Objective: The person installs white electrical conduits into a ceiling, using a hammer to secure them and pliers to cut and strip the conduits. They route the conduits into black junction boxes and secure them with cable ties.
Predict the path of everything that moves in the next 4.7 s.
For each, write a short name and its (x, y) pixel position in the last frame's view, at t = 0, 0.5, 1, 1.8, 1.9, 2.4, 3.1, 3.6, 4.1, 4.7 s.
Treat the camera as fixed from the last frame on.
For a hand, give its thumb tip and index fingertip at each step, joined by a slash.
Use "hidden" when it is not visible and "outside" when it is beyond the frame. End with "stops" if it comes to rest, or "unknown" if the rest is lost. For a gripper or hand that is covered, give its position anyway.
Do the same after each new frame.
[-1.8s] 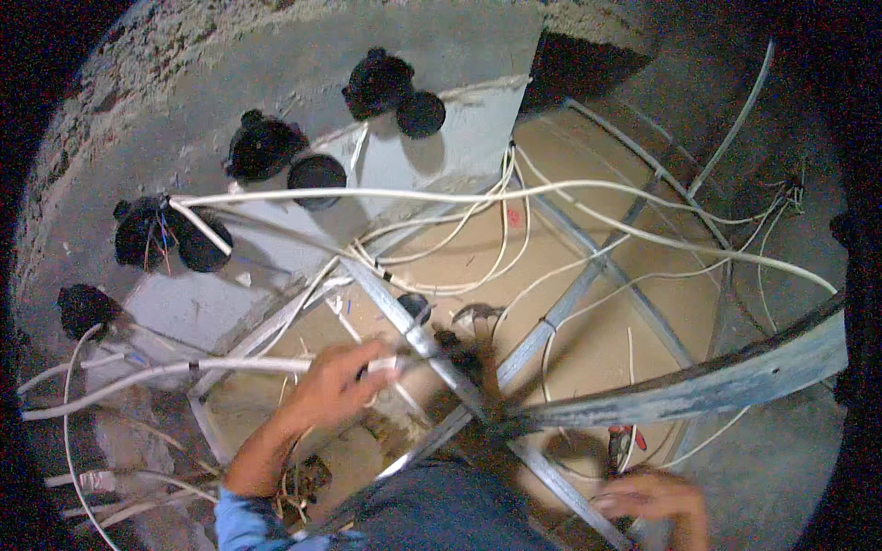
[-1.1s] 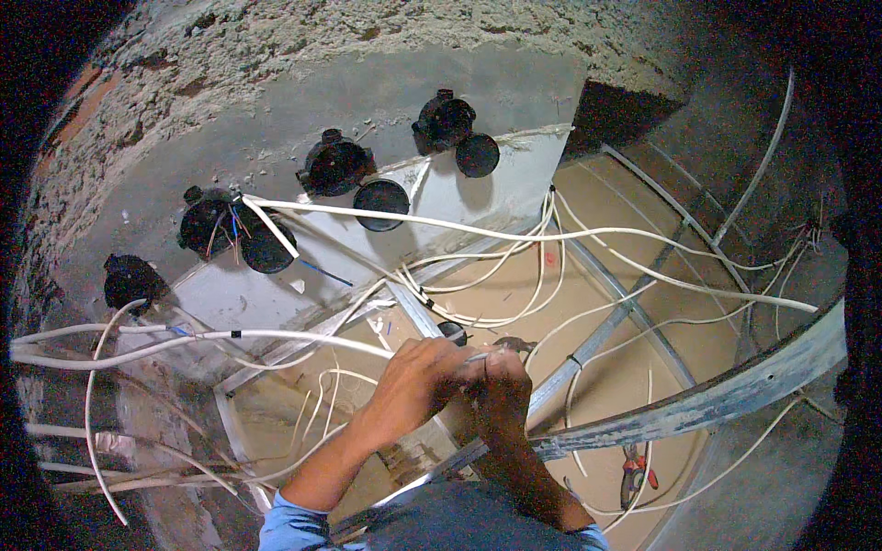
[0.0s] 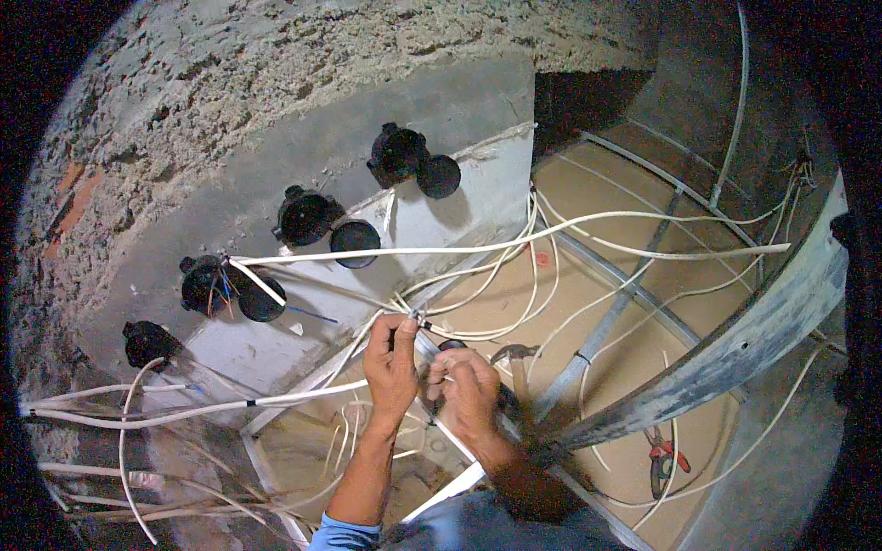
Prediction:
white cable bundle with black tape: (249, 402) (248, 384) (254, 402) (239, 368) (240, 372) (245, 369) (254, 378) (252, 366) (251, 380) (245, 373)
left hand: (412, 327)/(414, 331) (438, 344)/(435, 354) (428, 345)/(432, 353) (352, 315)/(372, 334) (363, 317)/(382, 335) (409, 385)/(413, 395) (427, 327)/(434, 321) (443, 341)/(445, 322) (436, 396)/(428, 399) (401, 410)/(405, 411)
right hand: (450, 354)/(441, 359) (450, 343)/(439, 340) (444, 343)/(441, 342) (445, 394)/(435, 397) (453, 395)/(439, 392) (428, 406)/(431, 423) (443, 351)/(443, 352) (460, 365)/(453, 372) (423, 378)/(422, 371) (433, 411)/(435, 403)

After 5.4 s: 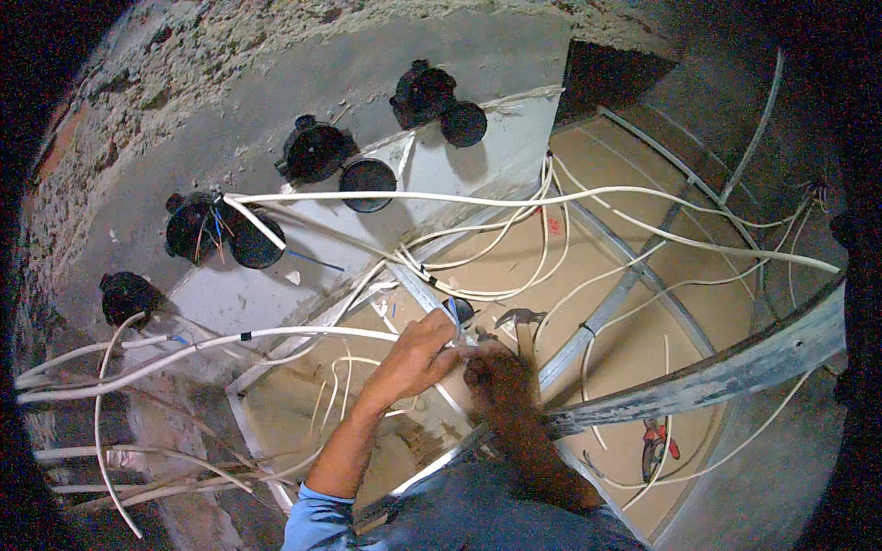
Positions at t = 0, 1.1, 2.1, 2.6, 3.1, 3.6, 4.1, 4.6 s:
white cable bundle with black tape: (247, 336) (241, 346) (225, 340) (235, 346) (235, 349) (236, 346) stops
black and orange pliers: (489, 344) hidden (492, 329) (445, 315) (442, 308) (449, 292) (446, 282) (442, 276)
left hand: (457, 352)/(458, 339) (442, 332)/(446, 319) (400, 293)/(402, 288) (422, 288)/(423, 277) (421, 290)/(423, 280) (451, 306)/(432, 289) (453, 290)/(420, 292) (447, 282)/(415, 285)
right hand: (469, 369)/(475, 364) (464, 330)/(456, 332) (493, 328)/(494, 332) (438, 339)/(444, 310) (440, 334)/(446, 300) (446, 307)/(451, 291) (449, 300)/(453, 284) (445, 285)/(452, 277)

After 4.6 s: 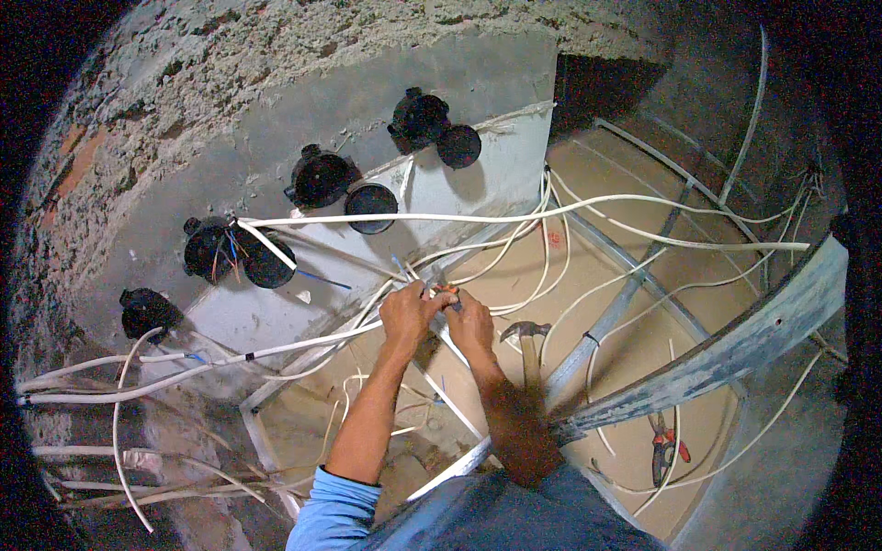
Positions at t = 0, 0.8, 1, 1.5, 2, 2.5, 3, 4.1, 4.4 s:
white cable bundle with black tape: (249, 357) (241, 346) (243, 341) (242, 349) (241, 338) stops
black and orange pliers: (446, 293) (465, 334) (453, 348) (439, 355) (438, 324) (442, 309) (528, 314) (523, 316) (467, 336)
left hand: (451, 298)/(421, 302) (412, 340)/(412, 334) (420, 349)/(422, 343) (427, 363)/(420, 356) (445, 336)/(416, 338) (424, 328)/(402, 340) (429, 385)/(420, 382) (417, 351)/(416, 348) (408, 342)/(406, 339)
right hand: (450, 301)/(457, 293) (467, 356)/(463, 337) (455, 367)/(457, 349) (441, 372)/(444, 355) (444, 339)/(450, 326) (449, 304)/(452, 305) (522, 327)/(541, 318) (520, 324)/(530, 314) (468, 343)/(466, 338)

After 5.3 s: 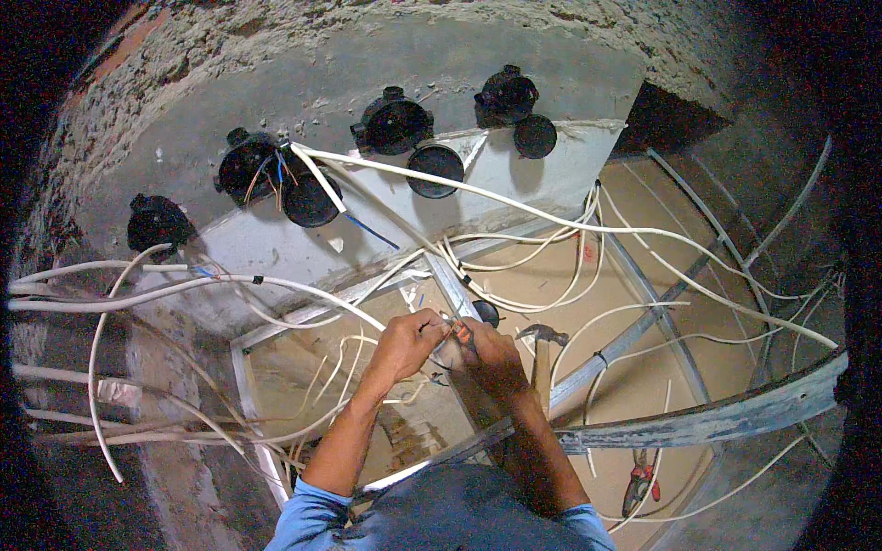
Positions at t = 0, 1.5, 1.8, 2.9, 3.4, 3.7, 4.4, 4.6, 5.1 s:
white cable bundle with black tape: (258, 280) (255, 274) (266, 268) (320, 302) (387, 0) (476, 6) outside outside outside
black and orange pliers: (464, 335) (522, 285) (552, 314) (537, 335) stops
left hand: (444, 329)/(438, 331) (466, 310)/(436, 301) (460, 368)/(460, 343) (426, 334)/(421, 326) (479, 30)/(518, 66) unknown
right hand: (463, 350)/(465, 324) (510, 280)/(516, 277) (542, 325)/(562, 321) (503, 410)/(505, 393) (497, 277)/(497, 278) (440, 146)/(451, 150) (408, 72)/(422, 74) (404, 66)/(424, 68) (394, 63)/(411, 72)

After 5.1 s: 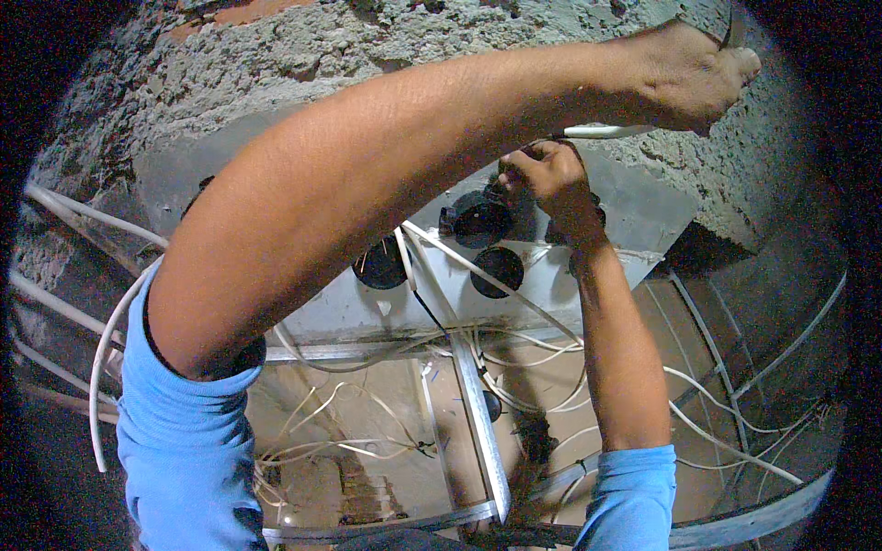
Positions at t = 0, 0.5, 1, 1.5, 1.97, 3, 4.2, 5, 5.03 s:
white cable bundle with black tape: (613, 131) (576, 151) (602, 122) (600, 121) (607, 128) (588, 163) outside outside outside
left hand: (755, 72)/(720, 110) (702, 56)/(684, 112) (647, 12)/(656, 60) (629, 13)/(637, 55) (647, 21)/(649, 71) (665, 53)/(659, 109) (566, 48)/(565, 52) outside outside
right hand: (502, 161)/(510, 173) (494, 184)/(500, 183) (499, 176)/(499, 168) (497, 171)/(502, 173) (495, 178)/(503, 175) (503, 200)/(498, 190) (559, 9)/outside (522, 12)/(521, 9) (529, 21)/(528, 17)

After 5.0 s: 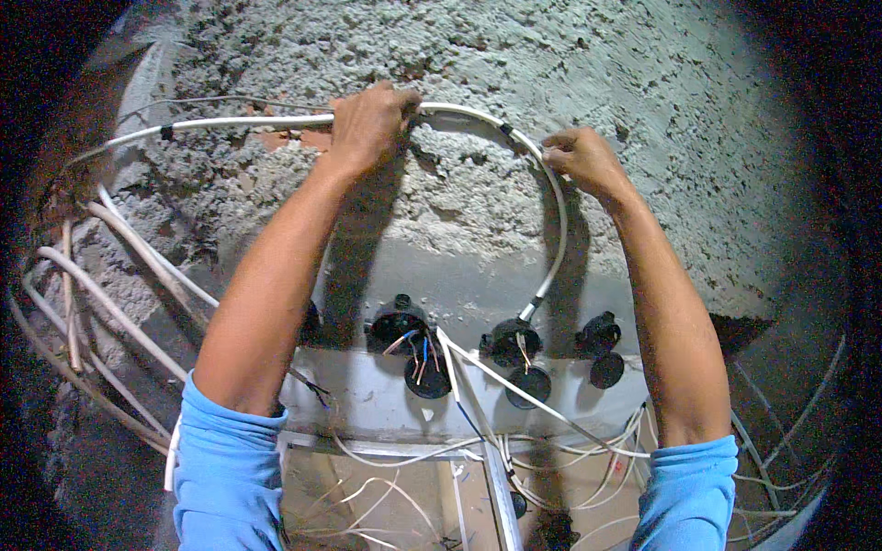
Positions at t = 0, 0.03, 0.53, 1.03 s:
right hand: (545, 154)/(545, 149) (550, 162)/(550, 156) (551, 213)/(557, 199) (549, 228)/(555, 209)

